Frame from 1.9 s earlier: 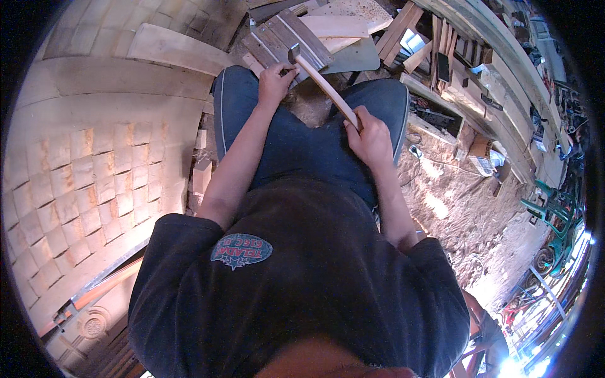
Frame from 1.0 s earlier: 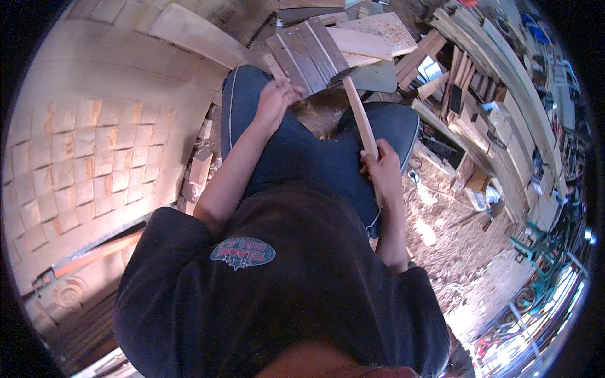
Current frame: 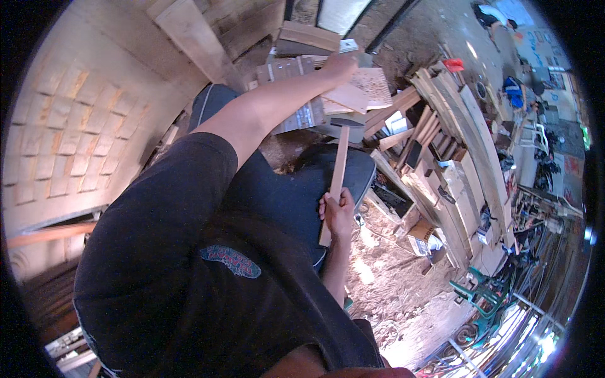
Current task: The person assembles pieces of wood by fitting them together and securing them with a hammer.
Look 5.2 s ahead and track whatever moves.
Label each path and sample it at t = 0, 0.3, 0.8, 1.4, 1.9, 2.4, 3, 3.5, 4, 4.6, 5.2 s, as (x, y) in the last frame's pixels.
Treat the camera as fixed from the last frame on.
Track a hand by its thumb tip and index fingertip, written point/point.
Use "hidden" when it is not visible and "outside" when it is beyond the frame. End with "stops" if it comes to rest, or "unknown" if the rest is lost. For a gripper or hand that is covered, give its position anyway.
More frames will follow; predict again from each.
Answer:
wooden-handled hammer: (339, 168) (342, 172) (341, 170) (342, 169) (341, 171) (323, 157) (319, 134) (330, 133) (306, 142) (334, 133) (331, 167)
dark slatted wooden assembly: (294, 99) (294, 99) (294, 99) (294, 99) (294, 99) (290, 89) stops
left hand: (350, 72)/(350, 71) (347, 71)/(349, 69) (344, 68)/(344, 64) (340, 70)/(347, 67) (278, 140)/(277, 134) (275, 112)/(278, 121) (278, 108)/(282, 117) (284, 111)/(287, 121) (283, 113)/(286, 122) (283, 112)/(287, 121) (282, 103)/(288, 112)
right hand: (327, 193)/(331, 194) (330, 196)/(335, 198) (329, 195)/(332, 197) (330, 194)/(333, 197) (331, 192)/(329, 191) (323, 187)/(330, 185) (312, 172)/(321, 175) (314, 168)/(325, 172) (313, 169)/(323, 169) (315, 171)/(325, 175) (317, 192)/(321, 196)

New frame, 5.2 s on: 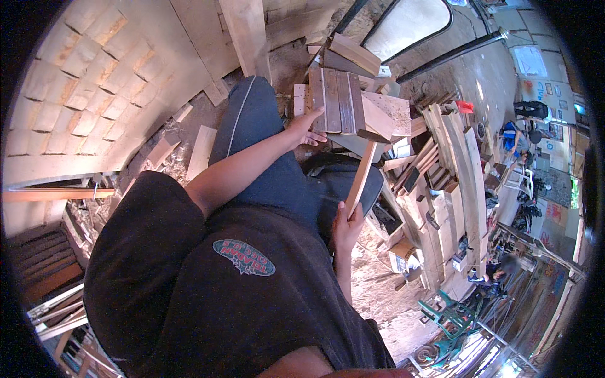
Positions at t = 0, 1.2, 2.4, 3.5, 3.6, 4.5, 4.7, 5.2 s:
wooden-handled hammer: (359, 182) (362, 187) (347, 178) (463, 246) (467, 247) (466, 235) (466, 235) (453, 224)
dark slatted wooden assembly: (336, 101) (347, 31) (300, 48) (432, 169) (433, 173) (419, 166) (420, 165) (410, 167)
left hand: (324, 112)/(323, 121) (284, 68)/(299, 73) (316, 131)/(325, 125) (378, 242)/(367, 159) (375, 244)/(363, 155) (351, 228)/(342, 160) (349, 229)/(340, 161) (346, 221)/(337, 160)
right hand: (344, 202)/(345, 207) (348, 206)/(346, 205) (334, 205)/(334, 199) (412, 251)/(414, 239) (410, 255)/(415, 239) (398, 254)/(400, 240) (395, 253)/(397, 238) (387, 245)/(393, 231)

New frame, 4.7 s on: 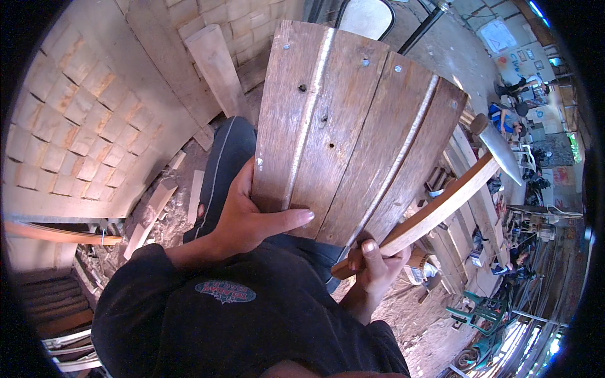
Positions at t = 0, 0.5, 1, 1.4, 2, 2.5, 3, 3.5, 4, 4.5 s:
wooden-handled hammer: (446, 203) (430, 197) (403, 193) (388, 192) (375, 187) (362, 185) (372, 177) (361, 166) (358, 145) (383, 135)
dark slatted wooden assembly: (354, 137) (349, 141) (324, 151) (314, 157) (308, 155) (305, 157) (304, 150) (257, 131) (247, 124) (245, 126)
left hand: (306, 215)/(289, 158) (299, 207)/(287, 159) (302, 210)/(293, 172) (299, 220)/(299, 181) (294, 201)/(295, 176) (290, 196)/(292, 174) (286, 192)/(290, 170) (241, 168)/(247, 153) (236, 158)/(238, 146) (237, 158)/(239, 149)
right hand: (370, 240)/(375, 228) (363, 234)/(371, 223) (351, 226)/(357, 224) (345, 219)/(353, 221) (339, 210)/(345, 213) (330, 206)/(336, 209) (333, 203)/(339, 205) (348, 181)/(338, 183) (352, 167)/(357, 169) (372, 141)/(375, 155)

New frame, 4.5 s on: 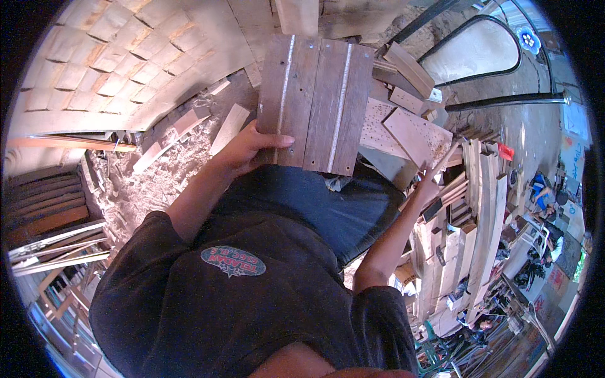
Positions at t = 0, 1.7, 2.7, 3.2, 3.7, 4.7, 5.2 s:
wooden-handled hammer: (441, 163) (414, 161) (418, 135) (416, 136) (416, 136) (391, 191) (404, 197)
dark slatted wooden assembly: (313, 104) (281, 110) (297, 111) (300, 112) (298, 111) (328, 135) (371, 132)
short pale wooden plank: (410, 137) (371, 141) (374, 135) (375, 135) (374, 134) (418, 192) (418, 192)
left hand: (290, 143)/(295, 125) (261, 146)/(269, 127) (277, 145)/(278, 121) (281, 144)/(283, 126) (279, 144)/(279, 125) (302, 165)/(307, 146) (353, 152)/(361, 140)
right hand: (428, 163)/(423, 175) (410, 155)/(405, 152) (412, 135)/(409, 144) (411, 136)/(407, 145) (411, 136)/(404, 137) (373, 199)/(367, 198) (388, 191)/(386, 195)

